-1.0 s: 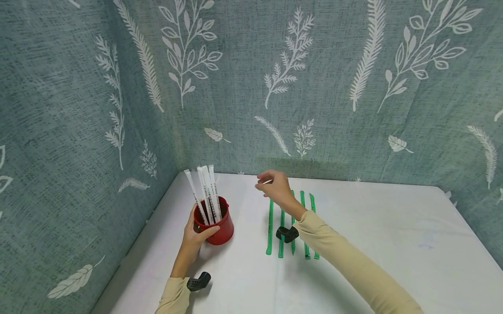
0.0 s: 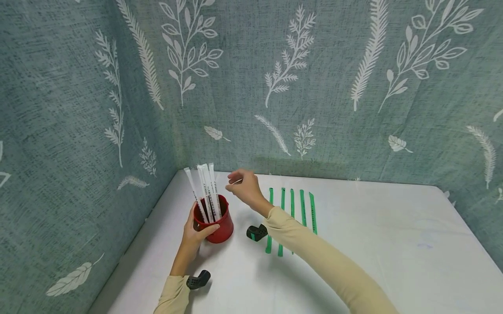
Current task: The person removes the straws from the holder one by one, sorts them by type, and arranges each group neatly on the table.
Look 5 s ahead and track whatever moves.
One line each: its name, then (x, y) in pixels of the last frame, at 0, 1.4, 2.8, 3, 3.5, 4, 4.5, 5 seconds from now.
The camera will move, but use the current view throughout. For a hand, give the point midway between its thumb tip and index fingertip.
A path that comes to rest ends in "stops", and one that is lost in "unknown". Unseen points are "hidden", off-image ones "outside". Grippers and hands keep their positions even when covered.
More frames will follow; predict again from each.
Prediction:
white paper-wrapped straw: (216, 194) (217, 195) (233, 168) (238, 166) (256, 165) (270, 168) (285, 172) (297, 176)
right hand: (221, 182) (211, 186) (229, 156) (234, 154) (251, 153) (265, 153) (281, 156) (293, 159)

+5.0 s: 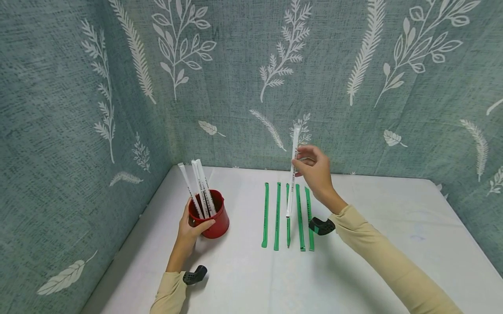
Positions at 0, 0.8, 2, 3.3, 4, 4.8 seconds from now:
white paper-wrapped straw: (292, 172) (302, 183) (318, 199) (320, 217) stops
right hand: (288, 155) (300, 165) (312, 179) (314, 198) (312, 203) (313, 204)

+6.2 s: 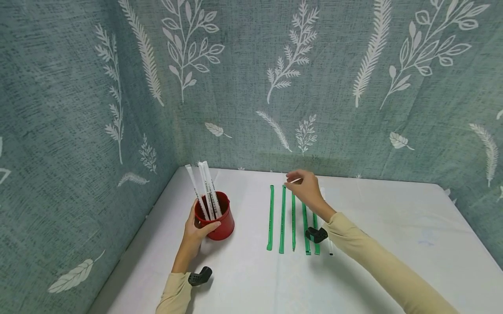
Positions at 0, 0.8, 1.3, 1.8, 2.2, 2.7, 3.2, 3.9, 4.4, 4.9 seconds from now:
white paper-wrapped straw: (213, 193) (213, 193) (213, 193) (213, 193) (213, 193) (212, 194) (216, 191) (221, 187) (220, 188) (223, 182)
right hand: (279, 180) (246, 178) (231, 178) (219, 181) (210, 181) (204, 184) (210, 182) (216, 179) (217, 176) (219, 171)

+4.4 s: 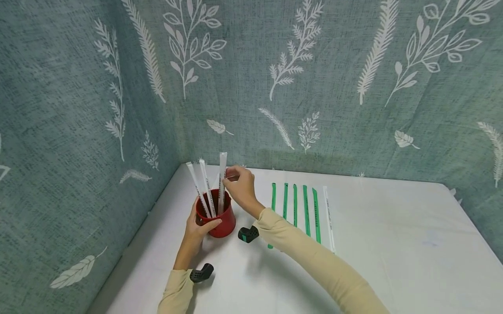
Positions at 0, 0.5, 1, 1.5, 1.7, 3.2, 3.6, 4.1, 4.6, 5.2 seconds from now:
white paper-wrapped straw: (222, 186) (225, 180) (225, 182) (230, 183) (230, 181) (264, 163) (274, 165) (286, 169) (298, 174) (310, 180)
white paper-wrapped straw: hidden (222, 176) (215, 190) stops
right hand: (218, 174) (221, 169) (220, 171) (224, 172) (226, 169) (261, 146) (269, 148) (281, 151) (292, 154) (304, 160)

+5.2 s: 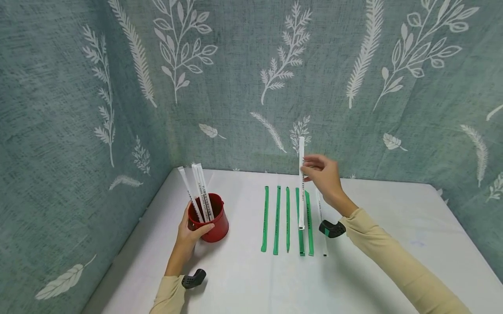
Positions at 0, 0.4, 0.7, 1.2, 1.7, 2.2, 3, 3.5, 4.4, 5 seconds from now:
white paper-wrapped straw: (302, 183) (321, 189) (324, 194) (325, 201) (329, 207) (330, 214) (330, 220) (328, 223) stops
right hand: (295, 163) (303, 168) (309, 172) (315, 178) (320, 184) (322, 193) (322, 202) (323, 205) (310, 190) (283, 181)

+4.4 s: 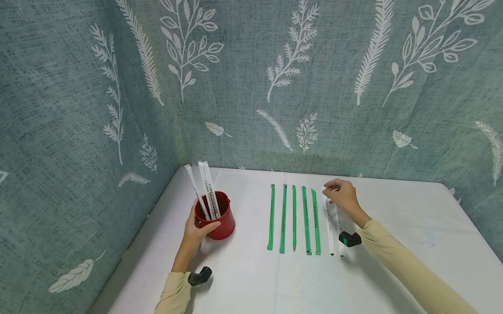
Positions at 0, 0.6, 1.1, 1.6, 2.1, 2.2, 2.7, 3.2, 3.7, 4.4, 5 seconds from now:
white paper-wrapped straw: (212, 193) (212, 193) (212, 193) (212, 193) (212, 193) (212, 193) (212, 193) (212, 193) (212, 194) (215, 185) (224, 170)
right hand: (317, 188) (290, 179) (268, 176) (252, 174) (236, 175) (233, 176) (219, 177) (206, 180) (204, 185) (207, 177) (217, 159)

